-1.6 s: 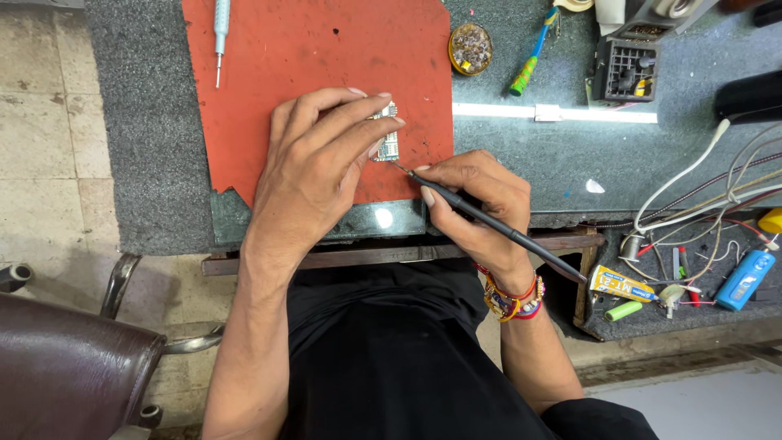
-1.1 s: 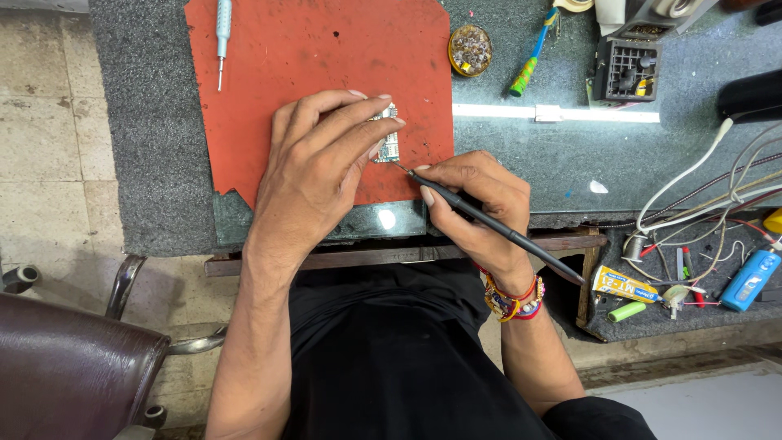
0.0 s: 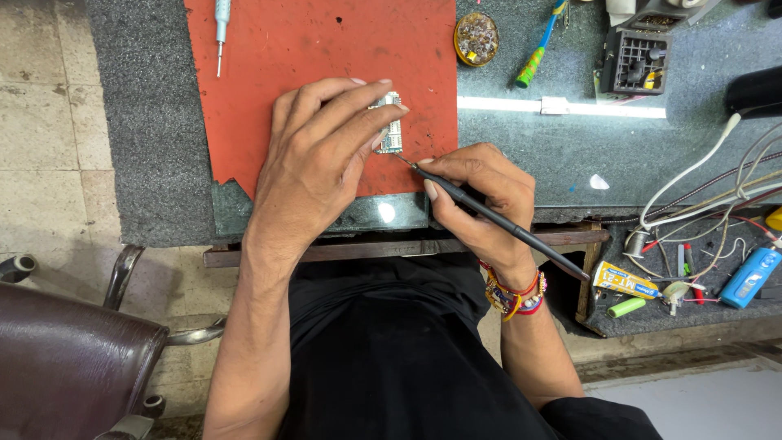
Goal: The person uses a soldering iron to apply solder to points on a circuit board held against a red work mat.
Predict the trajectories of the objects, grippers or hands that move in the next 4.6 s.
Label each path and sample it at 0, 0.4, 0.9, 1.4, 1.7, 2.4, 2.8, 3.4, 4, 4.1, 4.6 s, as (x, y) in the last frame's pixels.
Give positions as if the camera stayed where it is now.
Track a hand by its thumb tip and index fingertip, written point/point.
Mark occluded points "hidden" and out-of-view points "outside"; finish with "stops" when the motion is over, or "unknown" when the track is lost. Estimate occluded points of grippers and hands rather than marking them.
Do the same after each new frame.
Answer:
left hand: (379, 138)/(400, 111) (383, 139)/(398, 108) (382, 139)/(400, 104) (386, 139)/(388, 94) (391, 140)/(375, 93) (394, 142)/(381, 91) stops

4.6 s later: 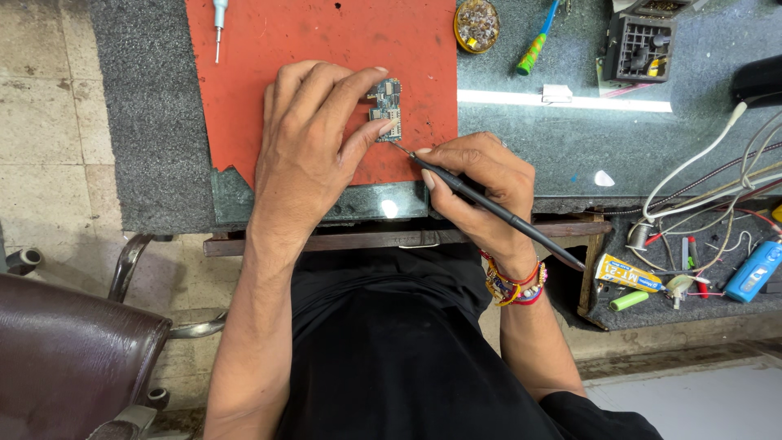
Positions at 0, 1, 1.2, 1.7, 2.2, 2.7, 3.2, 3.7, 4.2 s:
small circuit board: (386, 109) (386, 109) (387, 109) (387, 108) (390, 107) (388, 115) (370, 111) (376, 121) (375, 124)
black soldering iron: (486, 203) (488, 203) (489, 203) (491, 202) (499, 198) (509, 192) (504, 194) (486, 208) (480, 196)
left hand: (394, 130)/(383, 78) (393, 131)/(383, 78) (395, 130)/(382, 77) (394, 130)/(383, 77) (386, 120)/(382, 73) (378, 122)/(376, 110) (377, 145)/(354, 95) (391, 149)/(369, 102) (391, 159)/(374, 97)
right hand: (427, 173)/(426, 153) (429, 172)/(428, 152) (430, 171)/(429, 151) (432, 172)/(430, 152) (448, 166)/(445, 146) (466, 154)/(463, 132) (461, 154)/(460, 133) (433, 152)/(442, 136) (424, 142)/(434, 130)

